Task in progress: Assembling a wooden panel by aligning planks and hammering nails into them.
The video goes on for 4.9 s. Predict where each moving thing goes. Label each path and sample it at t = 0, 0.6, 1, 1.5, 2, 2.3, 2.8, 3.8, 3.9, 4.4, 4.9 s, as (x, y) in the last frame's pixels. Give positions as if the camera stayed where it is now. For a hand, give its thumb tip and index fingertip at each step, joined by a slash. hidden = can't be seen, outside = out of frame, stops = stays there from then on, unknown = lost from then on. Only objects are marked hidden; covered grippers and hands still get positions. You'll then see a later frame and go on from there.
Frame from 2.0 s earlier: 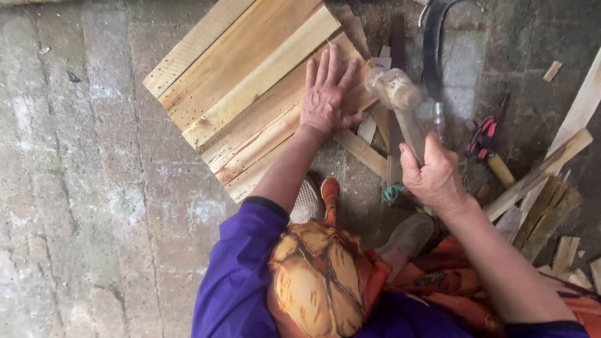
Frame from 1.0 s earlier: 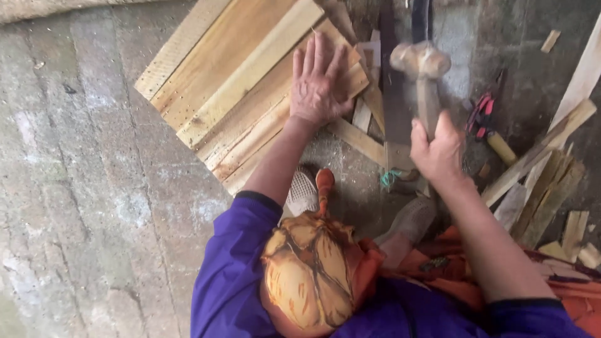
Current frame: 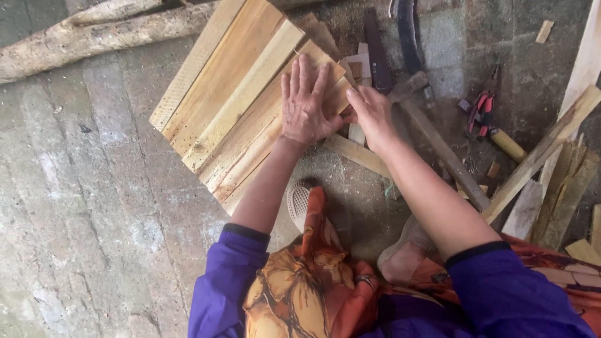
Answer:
left hand: (337, 114)/(326, 62) (348, 114)/(326, 65) (338, 115)/(314, 68) (339, 117)/(312, 73) (335, 114)/(318, 82) (332, 112)/(323, 86) (343, 105)/(339, 89) (336, 102)/(342, 90) (340, 104)/(343, 90) (344, 104)/(345, 96) (341, 104)/(342, 100)
right hand: (349, 92)/(347, 94) (418, 127)/(420, 122) (461, 150)/(462, 152) (421, 130)/(419, 132) (413, 125)/(419, 122) (419, 129)/(424, 129) (420, 117)/(417, 119) (354, 98)/(350, 80) (353, 100)/(348, 81) (350, 99)/(341, 82) (351, 100)/(351, 100)

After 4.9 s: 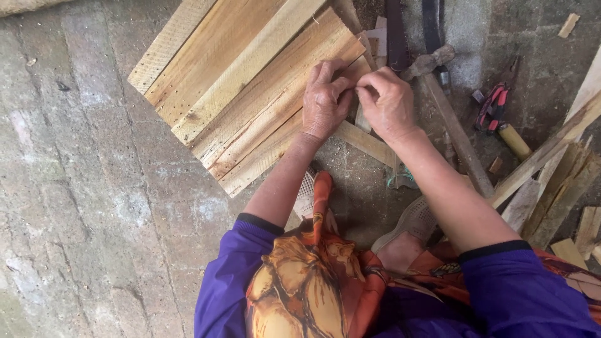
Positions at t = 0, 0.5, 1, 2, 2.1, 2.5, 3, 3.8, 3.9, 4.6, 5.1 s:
ball-peen hammer with wooden handle: (445, 106) (445, 106) (445, 106) (445, 106) (445, 106) (447, 105) (497, 102) (448, 141) (444, 139) (394, 137) (386, 137)
left hand: (349, 92)/(351, 88) (350, 91)/(355, 81) (359, 87)/(356, 82) (352, 88)/(350, 86) (352, 87)/(349, 86) (352, 89)/(350, 87) (356, 90)/(353, 89) (356, 90)/(353, 87) (358, 92)/(354, 88) stops
right hand: (360, 88)/(361, 88) (360, 89)/(361, 88) (409, 105)/(409, 106) (442, 123)/(455, 117) (437, 130)/(454, 117) (435, 130)/(447, 125) (445, 128)/(449, 120) (413, 160)/(411, 153) (411, 157)/(409, 147) (396, 151)/(400, 129) (390, 148)/(395, 125)

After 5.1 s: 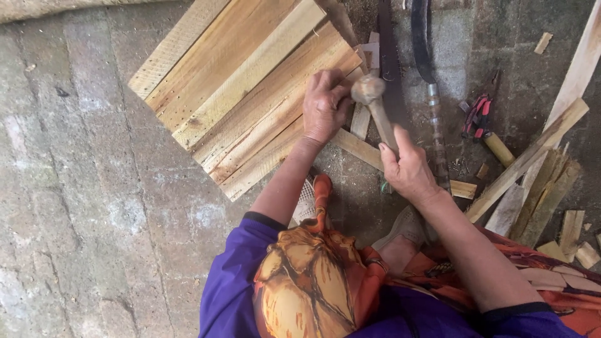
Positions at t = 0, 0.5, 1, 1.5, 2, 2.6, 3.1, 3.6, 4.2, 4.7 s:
ball-peen hammer with wooden handle: (383, 125) (381, 124) (387, 125) (391, 120) (382, 125) (398, 125) (402, 136) (397, 134) (379, 136) (390, 131)
left hand: (351, 98)/(349, 93) (353, 100)/(349, 96) (350, 104)/(350, 85) stops
right hand: (381, 146)/(385, 124) (381, 149)/(387, 126) (387, 152)/(393, 127) (392, 142)/(393, 134) (383, 149)/(387, 137) (394, 149)/(394, 139) (398, 156)/(399, 152) (392, 151)/(392, 151) (383, 147)/(384, 146) (387, 149)/(391, 149)

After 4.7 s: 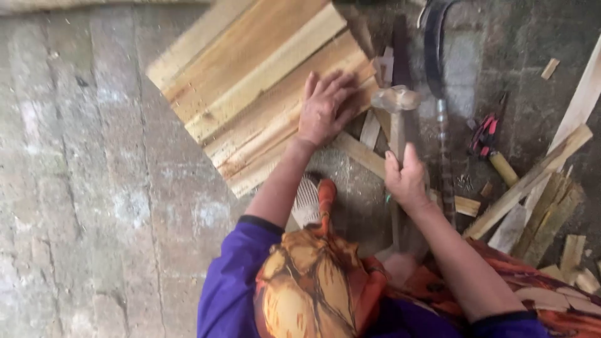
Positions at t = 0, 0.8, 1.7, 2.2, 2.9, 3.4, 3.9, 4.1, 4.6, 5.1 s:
ball-peen hammer with wooden handle: (397, 133) (409, 123) (414, 120) (446, 112) (453, 151) stops
left hand: (356, 111)/(356, 90) (350, 109)/(354, 88) (353, 112)/(353, 88) (351, 109)/(355, 85) (350, 109)/(354, 81) (352, 107)/(355, 78) (352, 108)/(354, 80) (353, 109)/(355, 81) (352, 99)/(353, 84) (349, 98)/(351, 82)
right hand: (390, 156)/(395, 157) (401, 148)/(407, 146) (402, 146)/(408, 144) (428, 139)/(434, 137) (439, 170)/(456, 168) (405, 153)/(415, 144) (418, 138)/(419, 141) (422, 138)/(423, 141) (411, 120)/(411, 114) (364, 92)/(358, 89)

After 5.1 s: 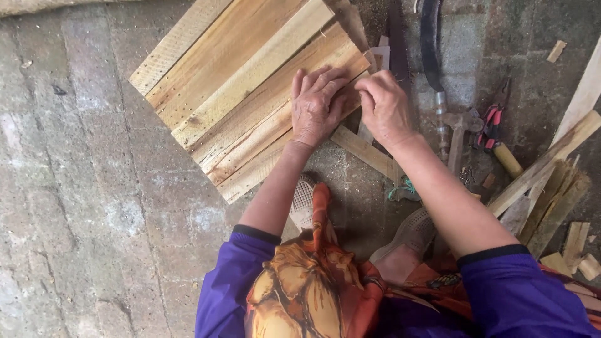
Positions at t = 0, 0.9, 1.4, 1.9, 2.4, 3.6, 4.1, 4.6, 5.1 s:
ball-peen hammer with wooden handle: (455, 153) (455, 153) (455, 153) (455, 153) (455, 153) (455, 153) (463, 149) (392, 132) (389, 122)
left hand: (347, 99)/(349, 82) (348, 97)/(349, 85) (345, 91)/(351, 85) (348, 92)/(351, 86) (347, 87)/(349, 84) (347, 94)/(344, 95) (345, 93)/(343, 92) (348, 96)/(347, 95) (352, 97)/(349, 97)
right hand: (363, 92)/(357, 88) (357, 84)/(355, 72) (354, 88)/(348, 87) (357, 87)/(355, 90) (354, 88)/(352, 88) (442, 160)/(462, 153) (452, 158)/(457, 165) (384, 146)/(395, 123) (387, 138)/(395, 115)

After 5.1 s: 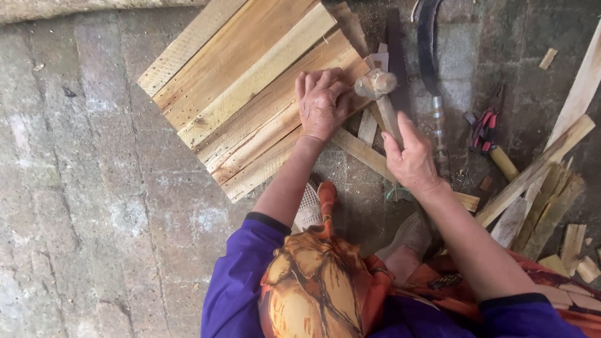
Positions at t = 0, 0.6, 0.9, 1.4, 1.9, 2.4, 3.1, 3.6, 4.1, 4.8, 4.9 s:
left hand: (351, 95)/(348, 95) (352, 97)/(347, 96) (352, 96)/(350, 95) (348, 97)/(348, 93) (345, 99)/(343, 94) (340, 101)/(343, 96) (339, 99)/(341, 92) (346, 101)/(344, 96) (347, 100)/(345, 94) (346, 98)/(350, 92) (341, 99)/(345, 92)
right hand: (385, 134)/(392, 112) (389, 136)/(396, 112) (386, 131)/(393, 109) (389, 127)/(394, 107) (390, 131)/(401, 103) (394, 123)/(405, 98) (389, 121)/(390, 106) (383, 127)/(391, 104) (390, 129)/(399, 107) (385, 129)/(384, 124) (392, 125)/(393, 125)

